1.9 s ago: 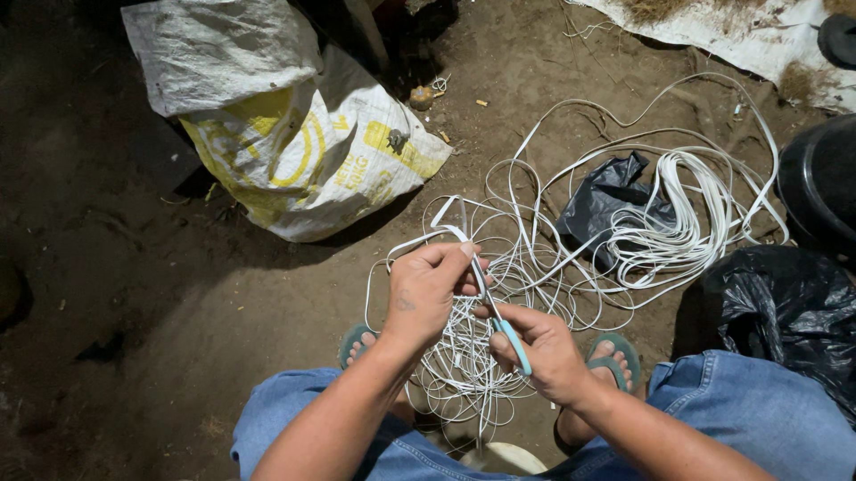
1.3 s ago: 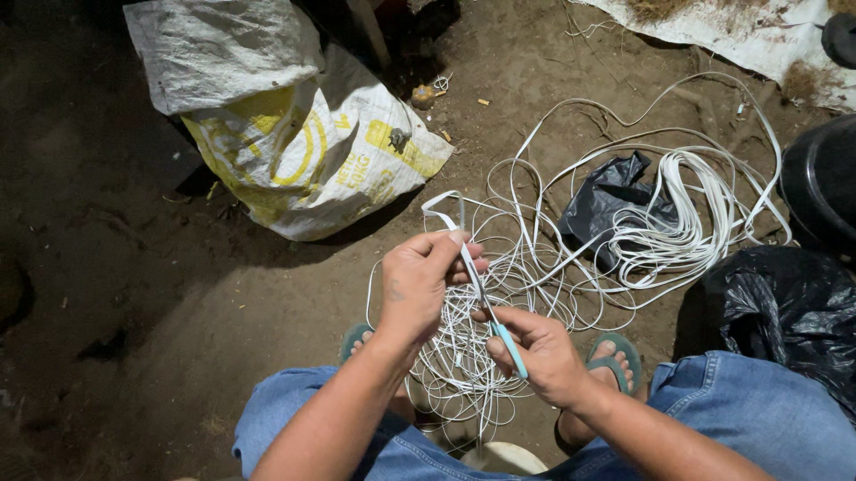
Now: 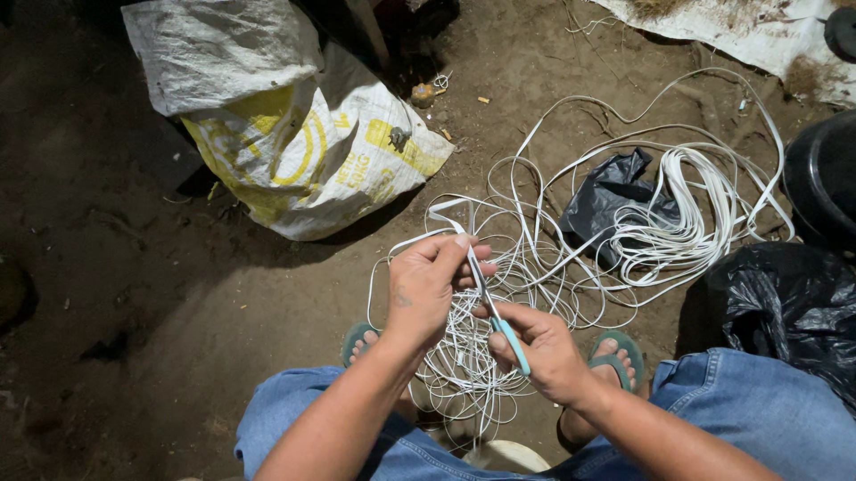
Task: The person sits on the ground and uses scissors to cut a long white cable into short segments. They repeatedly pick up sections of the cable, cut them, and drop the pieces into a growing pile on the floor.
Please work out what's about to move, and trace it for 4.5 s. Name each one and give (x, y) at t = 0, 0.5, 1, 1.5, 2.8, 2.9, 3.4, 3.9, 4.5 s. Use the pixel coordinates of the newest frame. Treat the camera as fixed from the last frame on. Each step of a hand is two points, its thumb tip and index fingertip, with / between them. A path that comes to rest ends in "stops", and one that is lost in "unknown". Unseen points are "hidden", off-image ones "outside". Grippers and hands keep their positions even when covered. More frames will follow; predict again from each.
scissors with light blue handles: (498, 319) (498, 320) (499, 322) (499, 320) (535, 317) (536, 320) (530, 321) (582, 257) (841, 319)
long white cable: (468, 334) (469, 334) (470, 335) (469, 335) (483, 330) (483, 330) (481, 331) (499, 315) (535, 295)
left hand: (458, 238)/(473, 241) (462, 242)/(479, 244) (453, 237)/(471, 237) (458, 240)/(476, 243) (481, 283)/(495, 247) (481, 289)/(495, 240) (487, 288)/(489, 230) (482, 269)/(491, 251) (447, 245)/(446, 236)
right hand: (491, 340)/(476, 312) (491, 339)/(476, 313) (491, 340)/(475, 314) (491, 340)/(476, 312) (541, 341)/(510, 315) (538, 345)/(507, 318) (528, 343)/(505, 317) (566, 260)/(569, 220) (796, 313)/(819, 303)

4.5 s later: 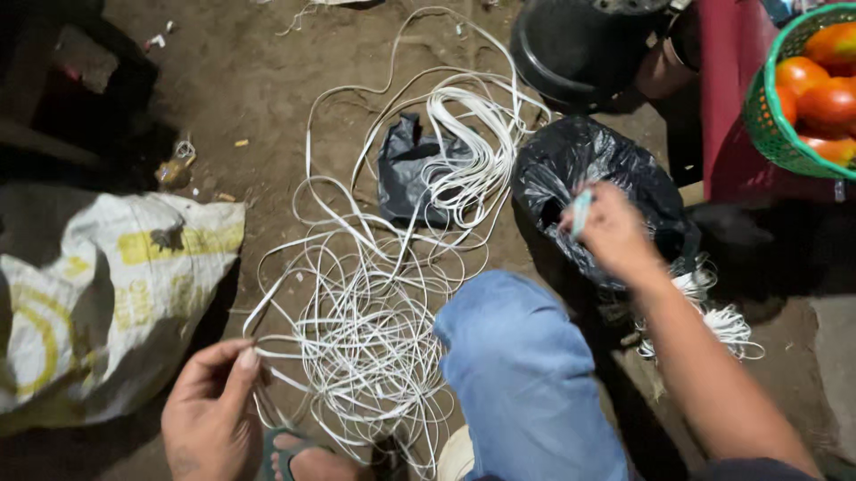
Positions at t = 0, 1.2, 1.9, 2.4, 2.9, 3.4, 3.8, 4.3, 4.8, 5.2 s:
scissors with light blue handles: (579, 214) hidden hidden (511, 249) hidden hidden hidden hidden hidden hidden
long white cable: (372, 334) (383, 283) (379, 291) (374, 288) (401, 346) (409, 375) (412, 372) (397, 377) (391, 412) (386, 400)
left hand: (250, 357)/(247, 345) (318, 375)/(311, 371) (322, 382)/(315, 378) unknown
right hand: (563, 213)/(572, 196) (429, 214)/(427, 210) (430, 221)/(426, 221) (527, 39)/(529, 37) (332, 319)/(322, 301) (364, 324)/(354, 315) (396, 315)/(390, 304) (379, 325)/(373, 319) (372, 374)/(358, 369) (378, 350)/(373, 345)

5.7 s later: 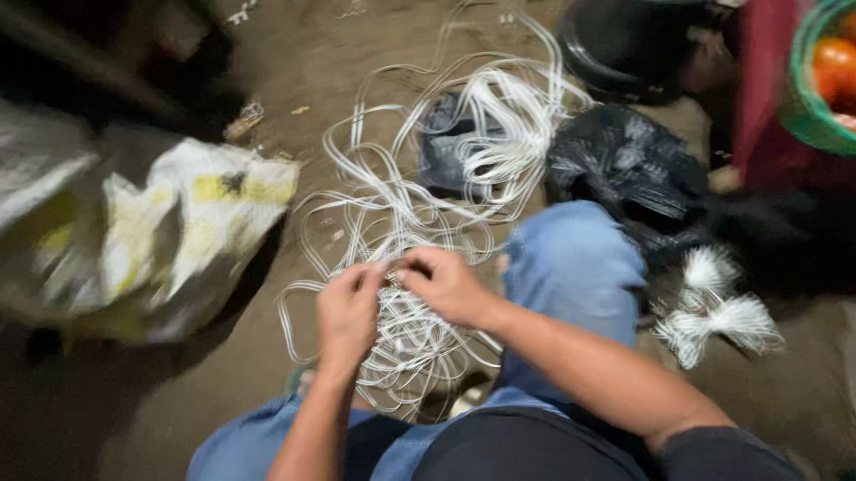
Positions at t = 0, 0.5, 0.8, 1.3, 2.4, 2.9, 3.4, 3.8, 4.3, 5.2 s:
long white cable: (408, 314) (426, 286) (422, 281) (421, 282) (419, 287) (419, 276) (369, 309) (341, 323) (359, 297) (372, 291)
green lighter: hidden hidden hidden hidden hidden hidden hidden (365, 218) (373, 228) (389, 229)
translucent glue stick: outside outside outside hidden hidden hidden hidden (334, 226) (347, 227) (366, 228)
left hand: (375, 270)/(380, 274) (356, 273)/(355, 270) (352, 286)/(357, 291) (350, 293)/(353, 300) (343, 295)/(348, 300) (338, 288)/(345, 296) (335, 265)/(335, 250) (315, 302)/(305, 280) (323, 280)/(336, 287) (357, 266)/(365, 268)
right hand: (403, 272)/(403, 268) (849, 180)/outside (845, 152)/outside outside outside unknown

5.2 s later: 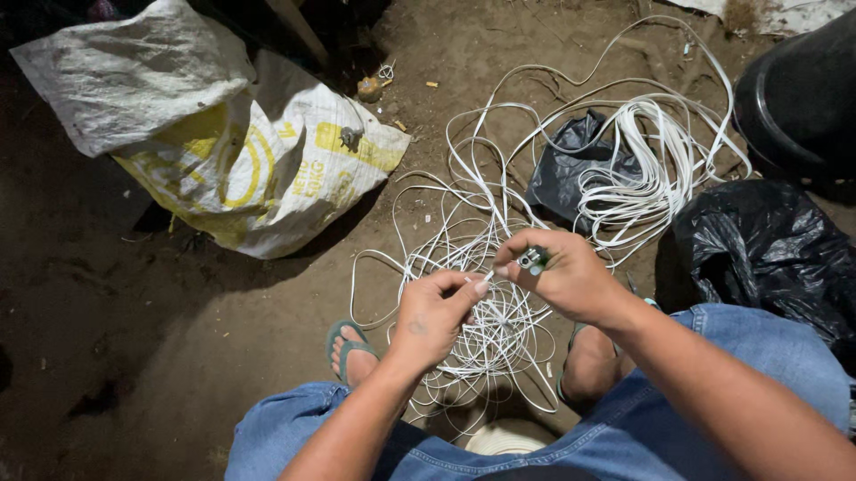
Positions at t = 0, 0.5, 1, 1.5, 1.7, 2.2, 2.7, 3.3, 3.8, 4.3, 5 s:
long white cable: (488, 314) (483, 311) (483, 327) (481, 333) (467, 328) (472, 320) (471, 312) (473, 322) (467, 316) (457, 306) (449, 314)
green lighter: (531, 259) (520, 235) (489, 252) (475, 263) (480, 259) (495, 239) (533, 229) (518, 262) (506, 250) (500, 244) (485, 262)
translucent glue stick: (538, 267) (539, 226) (488, 263) (482, 268) (479, 270) (473, 275) (493, 211) (479, 238) (465, 260) (449, 233) (438, 244)
left hand: (483, 283)/(486, 286) (467, 272)/(468, 282) (475, 271)/(478, 277) (457, 268)/(466, 267) (462, 261)/(471, 261) (442, 246)/(452, 250) (424, 236)/(435, 248) (446, 251)/(453, 262) (444, 257)/(453, 256) (406, 224)/(416, 225) (399, 220)/(410, 222)
right hand: (503, 272)/(500, 264) (511, 245)/(508, 250) (479, 279)/(483, 263) (467, 294)/(464, 261) (478, 294)/(467, 259) (479, 260)/(481, 260) (510, 244)/(494, 247) (497, 266)/(490, 267) (487, 268)/(484, 265) (501, 242)/(488, 234) (492, 236)/(477, 263)

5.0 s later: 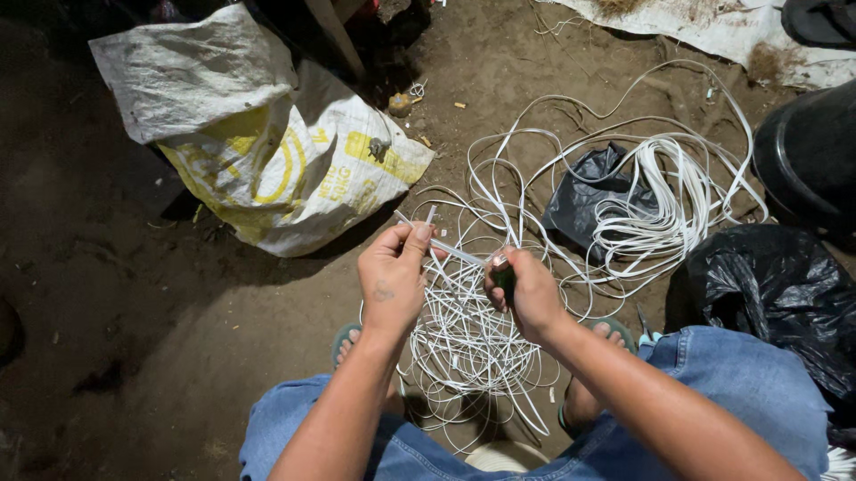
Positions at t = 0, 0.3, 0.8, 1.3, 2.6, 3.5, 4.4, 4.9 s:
long white cable: (465, 321) (470, 320) (472, 322) (471, 324) (483, 326) (482, 326) (480, 325) (472, 323)
left hand: (425, 225)/(435, 228) (431, 228)/(442, 231) (432, 228)/(442, 232) (433, 230)/(443, 233) (445, 235)/(449, 236) stops
right hand: (511, 250)/(494, 275) (506, 253)/(489, 282) (502, 255)/(493, 291) stops

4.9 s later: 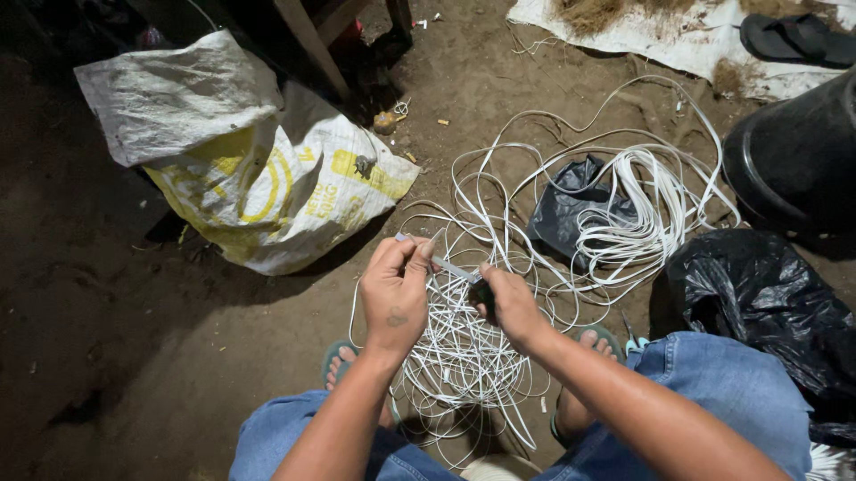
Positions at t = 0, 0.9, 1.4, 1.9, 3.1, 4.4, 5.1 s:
long white cable: (461, 334) (469, 329) (475, 341) (481, 328) (477, 332) (483, 333) (484, 332)
green lighter: (481, 293) (507, 253) (493, 290) (543, 235) (518, 271) (526, 265) (531, 259)
translucent glue stick: (456, 270) (458, 290) (468, 298) (534, 221) (505, 261) (514, 254) (523, 246)
left hand: (428, 245)/(432, 247) (435, 254)/(440, 262) (465, 276)/(465, 279) (454, 269)/(462, 268) (455, 269)/(461, 271) (459, 277)/(462, 271) (457, 277)/(462, 270)
right hand: (488, 264)/(477, 300) (501, 250)/(492, 267) (473, 314)/(476, 313) (514, 239)/(517, 241) (484, 270)/(482, 260) (492, 260)/(491, 252) (499, 252)/(498, 247)

